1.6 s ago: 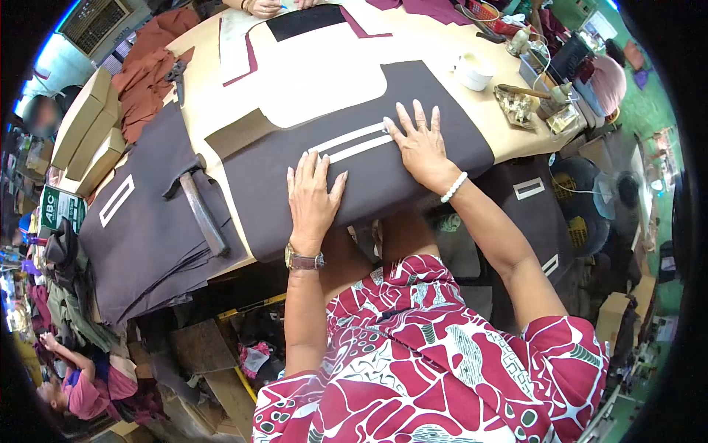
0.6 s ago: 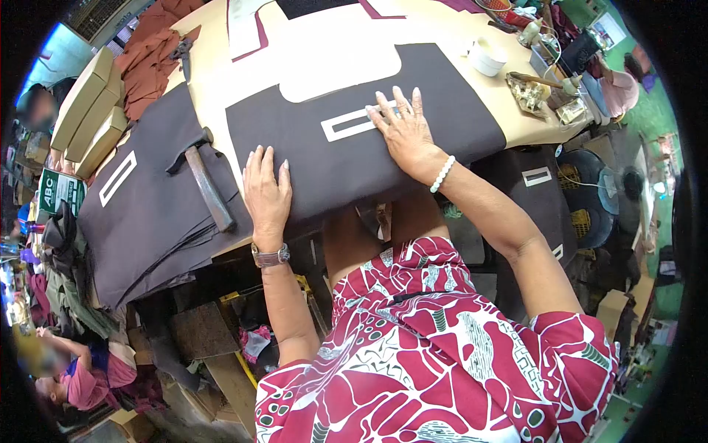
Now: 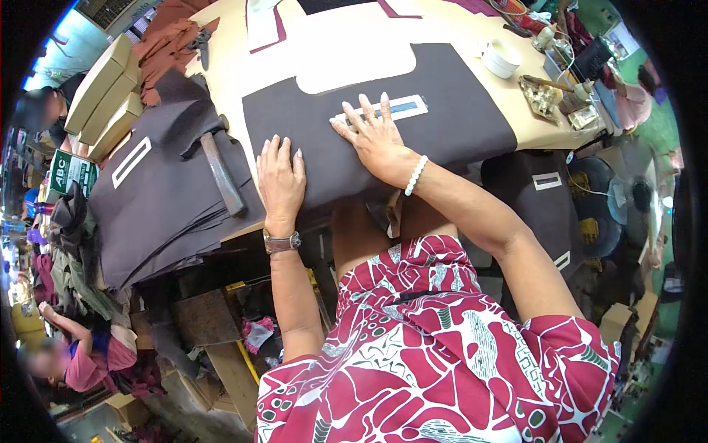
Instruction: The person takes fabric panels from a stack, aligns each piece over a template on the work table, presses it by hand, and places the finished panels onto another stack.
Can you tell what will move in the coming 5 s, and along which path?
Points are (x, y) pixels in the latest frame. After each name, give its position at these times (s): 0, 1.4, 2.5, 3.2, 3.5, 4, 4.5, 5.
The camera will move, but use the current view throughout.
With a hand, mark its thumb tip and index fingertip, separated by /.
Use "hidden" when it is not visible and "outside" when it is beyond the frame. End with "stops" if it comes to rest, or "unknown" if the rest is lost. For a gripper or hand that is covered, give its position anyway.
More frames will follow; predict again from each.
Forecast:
dark fabric panel with pocket slot: (376, 114) (392, 126) (551, 241) (546, 224) (557, 223) stops
claw hammer: (217, 164) (217, 164) (217, 164) (217, 164) (217, 164) (217, 164) (217, 164) (229, 127)
left hand: (297, 153)/(285, 140) (257, 147)/(258, 117) (501, 255)/(515, 225) (486, 231)/(485, 198) (471, 232)/(464, 199) (271, 175)/(254, 157) (176, 180)/(167, 166) (205, 152)/(199, 146)
right hand: (357, 143)/(336, 119) (465, 78)/(480, 63) (585, 222)/(596, 212) (565, 198)/(582, 193) (572, 170)/(593, 176) (357, 119)/(352, 82) (209, 173)/(211, 114) (216, 133)/(241, 82)

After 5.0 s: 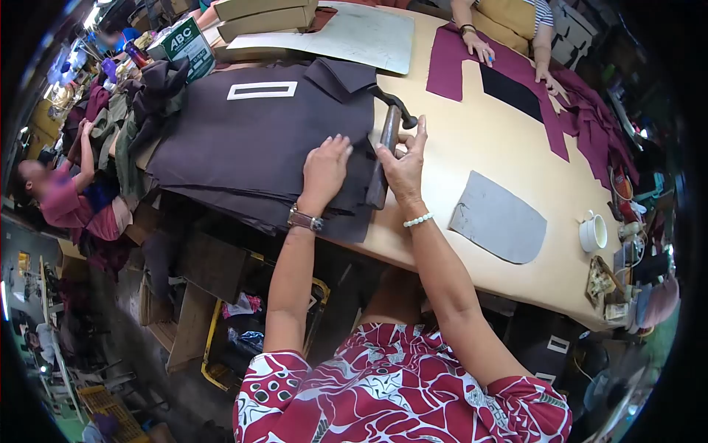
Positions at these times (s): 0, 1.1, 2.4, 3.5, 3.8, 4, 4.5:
dark fabric panel with pocket slot: (261, 105) (326, 143) hidden (491, 222) (491, 221) (492, 222) (486, 218)
claw hammer: (387, 146) hidden (352, 171) stops
left hand: (350, 148)/(345, 136) (436, 206)/(429, 202) unknown
right hand: (378, 146)/(423, 120) (445, 162)/(475, 131) (591, 231)/(602, 235) (526, 257)/(525, 230) (524, 255)/(532, 234) (525, 252)/(534, 228) (513, 249)/(520, 221)

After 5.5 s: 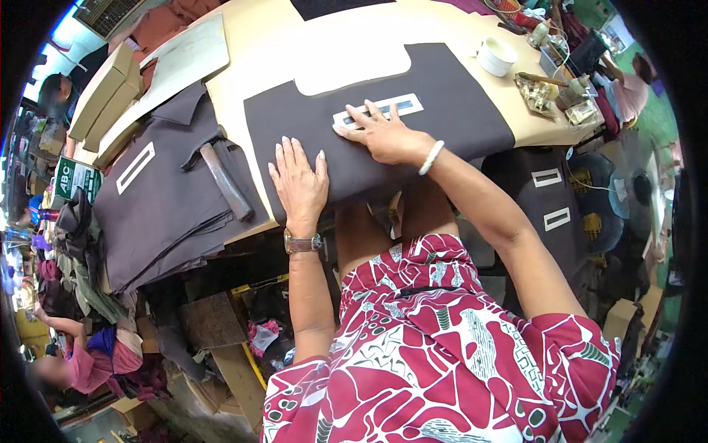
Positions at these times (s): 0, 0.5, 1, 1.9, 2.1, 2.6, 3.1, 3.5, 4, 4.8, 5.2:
dark fabric panel with pocket slot: (377, 114) (375, 113) (386, 114) (382, 86) (375, 104) (508, 217) (560, 302) (552, 258) (558, 259) stops
glue-caked holder with wooden brush: (538, 94) (538, 94) (538, 94) (538, 94) (538, 94) (538, 94) (538, 94) (538, 94) (538, 94) (478, 99) (467, 92)
right hand: (370, 143)/(345, 123) (416, 129)/(412, 105) (364, 147)/(350, 122) (467, 77)/(484, 55) (460, 79)/(474, 64) (561, 225)/(574, 212) (604, 302)/(612, 294) (587, 238)/(599, 231) (551, 156)/(571, 144) (483, 106)/(505, 67) (487, 99)/(485, 72)

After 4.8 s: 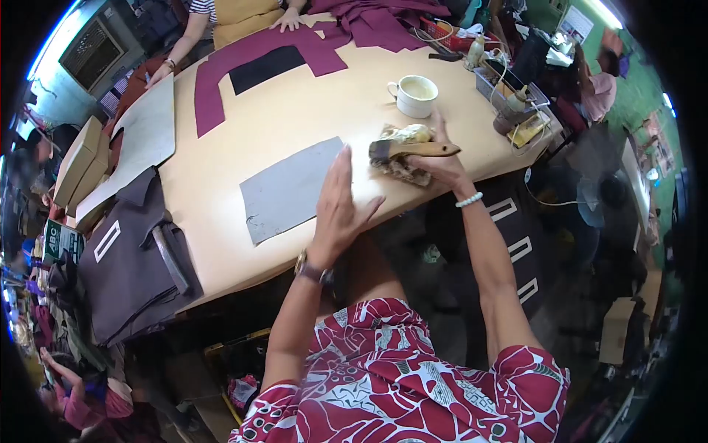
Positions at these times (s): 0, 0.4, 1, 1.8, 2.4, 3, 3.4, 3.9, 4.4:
glue-caked holder with wooden brush: (404, 153) (394, 146) (390, 149) (399, 150) (402, 150) (398, 149) (401, 151) stops
left hand: (376, 193)/(344, 147) (384, 173)/(364, 132) (391, 178)/(360, 134) (392, 178)/(369, 132) (391, 175)/(371, 132) (389, 176)/(369, 134) (386, 173)/(371, 133) (394, 178)/(373, 134) (393, 178)/(372, 134)
right hand: (408, 160)/(434, 109) (419, 147)/(415, 119) (414, 159)/(416, 144) (421, 197)/(406, 164) (420, 171)/(405, 160) (418, 143)/(406, 158) (390, 172)/(419, 155) (414, 180)/(407, 181) (455, 156)/(423, 154)

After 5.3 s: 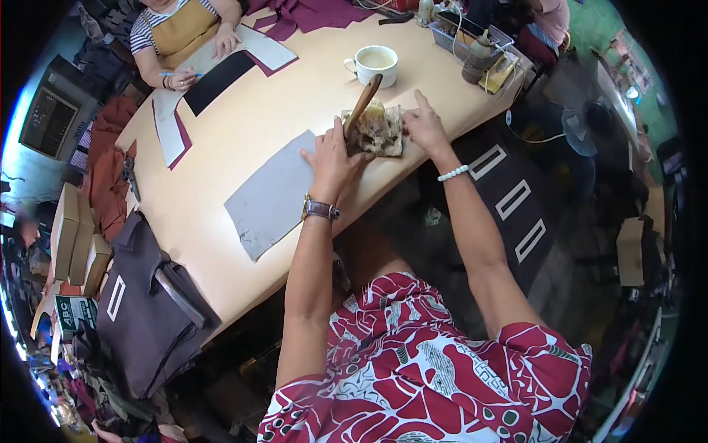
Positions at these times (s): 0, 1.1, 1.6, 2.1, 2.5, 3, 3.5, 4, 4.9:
dark fabric panel with pocket slot: (123, 302) (123, 302) (123, 302) (123, 302) (127, 304) (125, 300) (117, 295) (136, 286) (292, 210)
claw hammer: (176, 293) (176, 293) (176, 293) (178, 294) (172, 259) (170, 287) (180, 292) stops
glue-caked holder with wooden brush: (374, 127) (438, 81) (446, 79) stops
left hand: (370, 157)/(334, 117) (303, 220)/(262, 204) (161, 304)/(147, 298) (174, 306)/(166, 303) (177, 285)/(164, 281) (119, 316)/(127, 303) (114, 280)/(122, 268) (166, 284)/(166, 270) (280, 245)/(251, 233)
right hand: (400, 114)/(417, 93) (458, 91)/(477, 78) (382, 135)/(385, 112) (175, 303)/(152, 266) (166, 271)/(162, 226) (170, 298)/(149, 259) (147, 274)/(155, 230) (154, 214)/(158, 168) (372, 120)/(376, 79)

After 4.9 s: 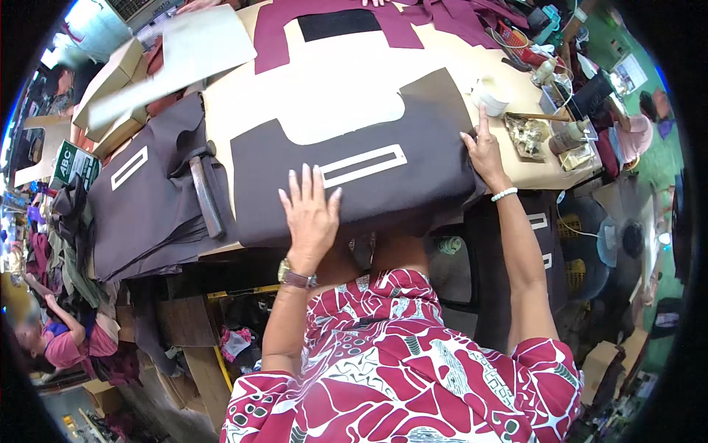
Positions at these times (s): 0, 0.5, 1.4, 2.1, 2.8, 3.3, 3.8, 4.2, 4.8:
dark fabric panel with pocket slot: (358, 168) (361, 156) (364, 159) (363, 154) (361, 154) (367, 154) (363, 151) (360, 153) (407, 187)
left hand: (336, 192)/(313, 167) (334, 172)/(314, 147) (335, 173)/(314, 148) (351, 181)/(313, 147) (315, 181)/(276, 151) (280, 184)/(256, 166) (269, 174)/(252, 165) (252, 153)/(246, 150) (295, 204)/(304, 163)
right hand: (464, 133)/(485, 102) (481, 114)/(495, 87) (512, 113)/(504, 106) (417, 160)/(400, 137) (404, 162)/(391, 134) (347, 176)/(334, 147) (397, 148)/(366, 137) (455, 124)/(468, 105) (522, 186)/(549, 176)

